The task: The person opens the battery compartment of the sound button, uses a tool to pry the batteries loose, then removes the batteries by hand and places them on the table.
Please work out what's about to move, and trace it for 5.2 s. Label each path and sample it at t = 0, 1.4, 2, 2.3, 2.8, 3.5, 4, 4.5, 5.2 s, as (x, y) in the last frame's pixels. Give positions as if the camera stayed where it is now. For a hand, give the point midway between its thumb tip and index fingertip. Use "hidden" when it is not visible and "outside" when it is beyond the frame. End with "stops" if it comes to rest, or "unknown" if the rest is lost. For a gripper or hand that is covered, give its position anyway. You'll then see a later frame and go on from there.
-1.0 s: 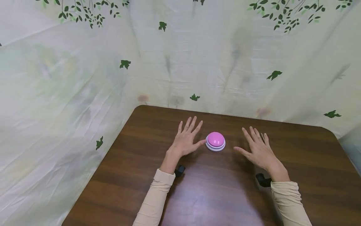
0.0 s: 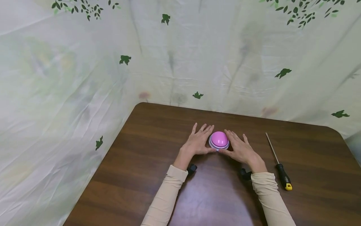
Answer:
pink and white sound button: (219, 141) (221, 131) (224, 130) (225, 129) (226, 131) (225, 136) stops
left hand: (210, 138) (215, 128) (218, 129) (218, 128) (219, 128) (217, 128) stops
right hand: (217, 140) (218, 132) (220, 130) (223, 129) (226, 128) (226, 128) (228, 128) (230, 127) (228, 135)

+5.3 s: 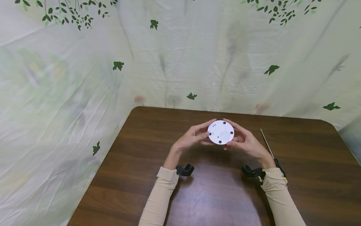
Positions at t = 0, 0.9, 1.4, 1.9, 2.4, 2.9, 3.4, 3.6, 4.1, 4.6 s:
pink and white sound button: (221, 132) (221, 132) (220, 127) (220, 126) (220, 133) (219, 130) (221, 129) (222, 130) (220, 138) (218, 140)
white battery cover: (214, 129) (215, 127) (214, 124) (213, 125) (213, 133) (215, 133) (219, 133) (221, 135) (220, 143) (218, 143)
left hand: (208, 127) (212, 131) (212, 128) (214, 128) (213, 132) (212, 131) (212, 131) (214, 132) (216, 139) (212, 141)
right hand: (221, 132) (218, 132) (217, 127) (220, 126) (220, 130) (218, 129) (220, 130) (221, 131) (220, 138) (217, 141)

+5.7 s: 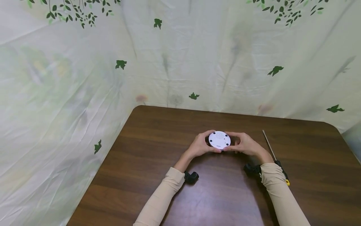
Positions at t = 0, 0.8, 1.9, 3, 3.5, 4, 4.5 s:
white battery cover: (219, 144) (217, 144) (217, 143) (221, 142) (236, 136) (253, 131) (255, 131)
right hand: (219, 140) (216, 142) (218, 145) (216, 144) (229, 137) (247, 131) (249, 133)

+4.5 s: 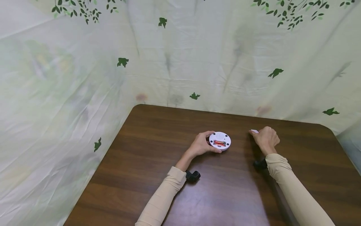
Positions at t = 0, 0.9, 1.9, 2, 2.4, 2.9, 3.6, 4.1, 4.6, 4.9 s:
black and yellow screwdriver: (276, 161) (276, 161) (292, 158) (300, 155) (287, 146) (271, 143) (264, 134) (258, 128) (267, 132) (271, 143)
right hand: (248, 133) (277, 160) (293, 166) (299, 162) (292, 151) (276, 142) (267, 130) (263, 123) (269, 126) (276, 143)

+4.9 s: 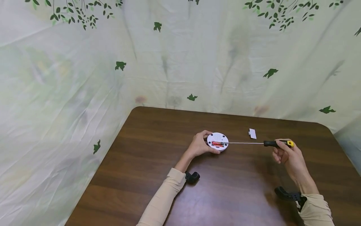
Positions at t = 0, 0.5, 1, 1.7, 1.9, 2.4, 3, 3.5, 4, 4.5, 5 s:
black and yellow screwdriver: (266, 143) (264, 153) (269, 149) (258, 136) (256, 133) (264, 138) (264, 149) (264, 151) (281, 150) (295, 155) (288, 158)
right hand: (272, 143) (272, 154) (276, 149) (263, 132) (259, 127) (271, 134) (270, 149) (270, 151) (288, 153) (303, 159) (289, 164)

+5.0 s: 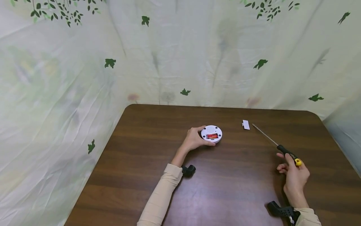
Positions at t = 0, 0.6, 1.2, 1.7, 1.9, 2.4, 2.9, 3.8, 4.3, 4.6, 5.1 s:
black and yellow screwdriver: (279, 147) (267, 151) stops
red battery: (212, 135) (212, 135) (212, 135) (212, 137) (212, 137) (213, 137) (216, 134) (280, 124) (292, 130) stops
right hand: (281, 152) (266, 161) (268, 155) (217, 134) (212, 135) (212, 138) (214, 134) (278, 126) (290, 131) (288, 134) (286, 134)

